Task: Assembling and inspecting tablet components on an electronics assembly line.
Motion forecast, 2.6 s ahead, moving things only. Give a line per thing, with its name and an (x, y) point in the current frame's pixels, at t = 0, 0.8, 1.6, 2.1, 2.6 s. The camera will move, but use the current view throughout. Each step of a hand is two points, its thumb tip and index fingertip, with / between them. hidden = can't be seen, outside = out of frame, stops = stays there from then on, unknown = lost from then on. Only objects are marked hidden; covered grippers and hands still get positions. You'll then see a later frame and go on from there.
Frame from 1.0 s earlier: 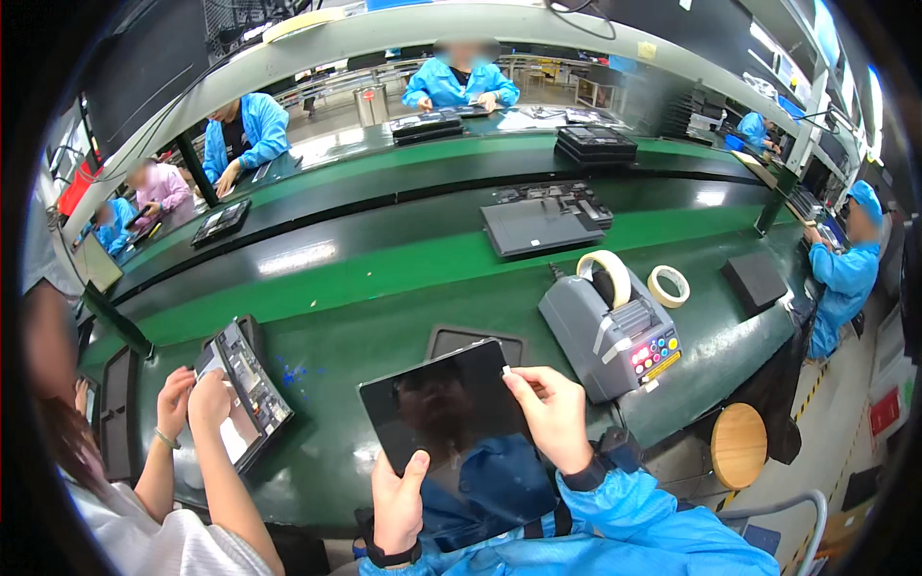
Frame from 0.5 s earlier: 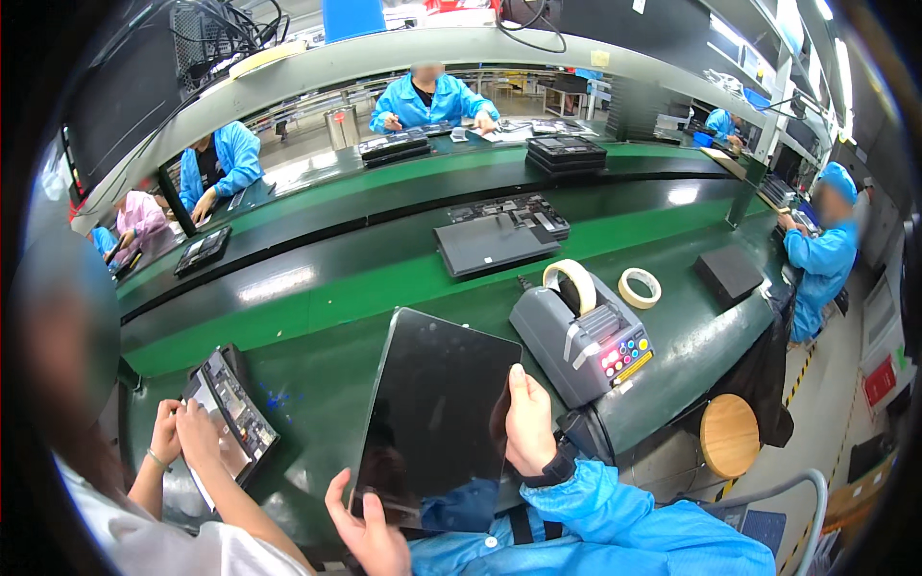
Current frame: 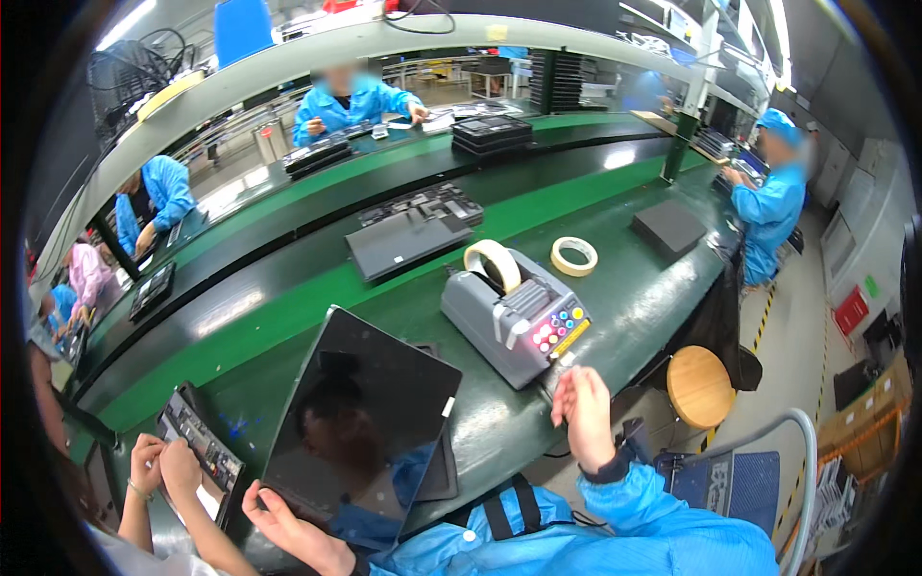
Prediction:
black tablet screen panel: (366, 428) (391, 479) (372, 487) (382, 470) (383, 426)
small piece of white tape: (559, 370) hidden (307, 457) (301, 448) (295, 440)
left hand: (258, 493)/(255, 482) (314, 456)/(304, 449) (308, 460)/(299, 453) (290, 463)/(288, 462) (265, 467)/(270, 466)
right hand: (572, 370)/(556, 384) (324, 449)/(334, 430) (322, 455)/(323, 443) (295, 458)/(303, 441) (427, 194)/(437, 195)

